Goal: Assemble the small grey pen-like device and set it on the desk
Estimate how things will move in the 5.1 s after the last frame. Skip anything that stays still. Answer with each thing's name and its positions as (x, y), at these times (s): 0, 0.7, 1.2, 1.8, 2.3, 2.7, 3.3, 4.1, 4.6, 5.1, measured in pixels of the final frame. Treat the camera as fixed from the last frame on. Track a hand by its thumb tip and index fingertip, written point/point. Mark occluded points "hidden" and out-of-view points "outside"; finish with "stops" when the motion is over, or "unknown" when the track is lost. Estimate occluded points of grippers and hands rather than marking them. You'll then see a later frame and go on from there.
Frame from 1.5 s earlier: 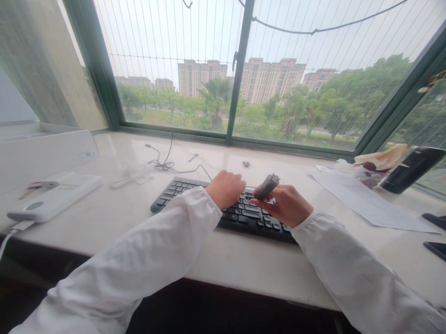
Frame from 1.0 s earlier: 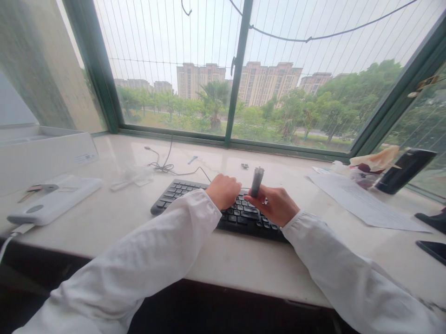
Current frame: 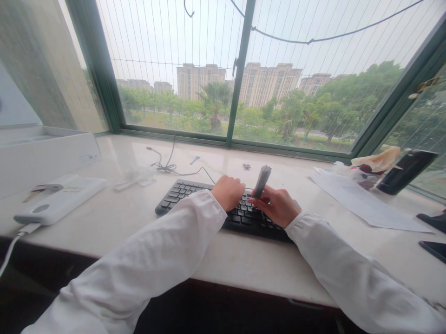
grey pen-like brush tool: (261, 182) (263, 180) (260, 178) (255, 181) (256, 182) (253, 182) (252, 185) (255, 184) stops
right hand: (249, 199)/(254, 197) (252, 195)/(257, 193) (250, 197)/(256, 196) (248, 200)/(249, 193) stops

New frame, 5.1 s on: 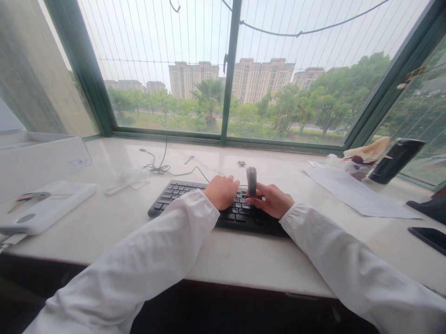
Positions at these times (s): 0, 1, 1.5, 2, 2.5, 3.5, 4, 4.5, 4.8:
grey pen-like brush tool: (252, 182) (265, 181) (275, 176) (277, 169) (271, 171) (268, 175) (266, 174) (270, 174) (264, 173)
left hand: (236, 190)/(234, 189) (237, 190)/(233, 190) (237, 190)/(233, 189) (249, 198)/(242, 195) (250, 199)/(241, 201) (246, 199)/(241, 199) (248, 199)/(242, 197) stops
right hand: (246, 200)/(244, 191) (252, 203)/(254, 197) (256, 196)/(258, 193) (255, 185)/(263, 192) (256, 188)/(259, 193) (249, 190)/(255, 194) (250, 188)/(258, 195) stops

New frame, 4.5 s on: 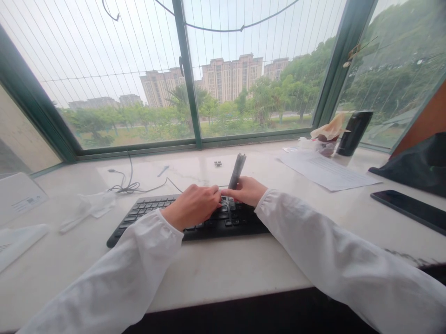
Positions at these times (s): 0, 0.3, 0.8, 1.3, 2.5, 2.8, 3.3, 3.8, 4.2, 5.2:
grey pen-like brush tool: (237, 172) (230, 172) (235, 170) (238, 172) (235, 172) (234, 172) (240, 174) (244, 183) (243, 185) (243, 190)
right hand: (221, 192)/(231, 199) (221, 193)/(229, 198) (220, 188)/(226, 192) (221, 191)/(228, 193) (221, 193)/(228, 199) (221, 194)/(226, 198) (228, 199)/(229, 191) (231, 203)/(228, 197) stops

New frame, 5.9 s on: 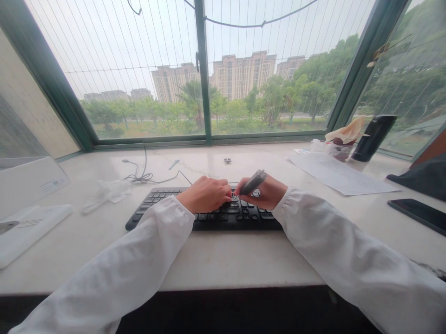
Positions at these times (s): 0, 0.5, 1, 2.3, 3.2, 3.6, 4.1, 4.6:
grey pen-like brush tool: (252, 184) (250, 181) (246, 178) (224, 176) (226, 171) (232, 167) (235, 167) (238, 165)
left hand: (231, 198)/(227, 196) (228, 191)/(221, 195) (227, 186)/(218, 190) (209, 176)/(204, 179) (212, 180)/(207, 180) (214, 180)/(209, 181) (220, 183)/(213, 185) (221, 185)/(212, 190)
right hand: (243, 199)/(237, 196) (239, 199)/(235, 196) (233, 199)/(237, 192) (219, 196)/(225, 193) (218, 187)/(225, 186) (223, 181)/(229, 187) (227, 178)/(231, 184) (227, 181)/(231, 184)

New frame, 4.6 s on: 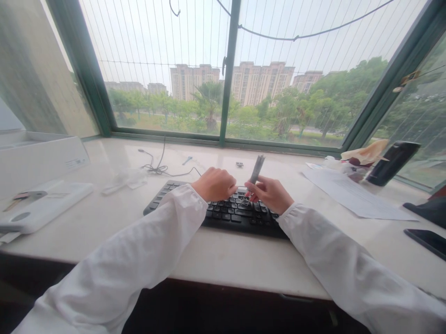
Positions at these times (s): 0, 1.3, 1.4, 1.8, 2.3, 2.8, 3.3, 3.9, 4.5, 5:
grey pen-like brush tool: (256, 170) (266, 170) (267, 170) (263, 173) (255, 181) (256, 186) (250, 185) (244, 182) stops
left hand: (237, 187)/(226, 190) (244, 197)/(236, 195) (244, 196)/(236, 195) (242, 200)/(236, 195) (238, 194)/(234, 192) (237, 196)/(234, 194) (237, 197)/(236, 191) stops
right hand: (245, 184)/(246, 187) (247, 184)/(247, 184) (248, 184)/(247, 184) (246, 191)/(247, 187) (247, 200)/(244, 195) (247, 202)/(244, 195) (245, 200)/(241, 194) (241, 199)/(239, 194) (241, 195)/(243, 192) (242, 196)/(243, 193)

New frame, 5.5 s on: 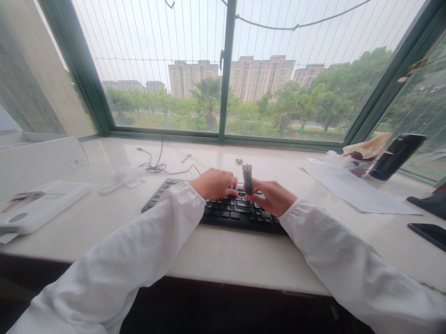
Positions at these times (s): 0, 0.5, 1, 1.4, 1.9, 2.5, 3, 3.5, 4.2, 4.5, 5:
grey pen-like brush tool: (247, 179) (256, 180) (268, 165) (271, 172) (270, 173) (268, 172) (263, 171) stops
left hand: (237, 194)/(234, 189) (238, 194)/(233, 189) (238, 194)/(233, 189) (245, 198)/(242, 194) (245, 199)/(242, 198) (245, 199)/(243, 199) (245, 199)/(243, 199) (245, 198)/(237, 195) (245, 199)/(239, 194) (246, 200)/(241, 196) (244, 198)/(242, 199)
right hand: (246, 196)/(242, 190) (249, 198)/(249, 194) (250, 186)/(256, 184) (248, 190)/(256, 194) (246, 192)/(254, 196) (245, 192)/(254, 195) (247, 191)/(248, 190) (250, 191)/(251, 194) (246, 192)/(249, 193) (246, 192)/(250, 197) (250, 193)/(251, 193)

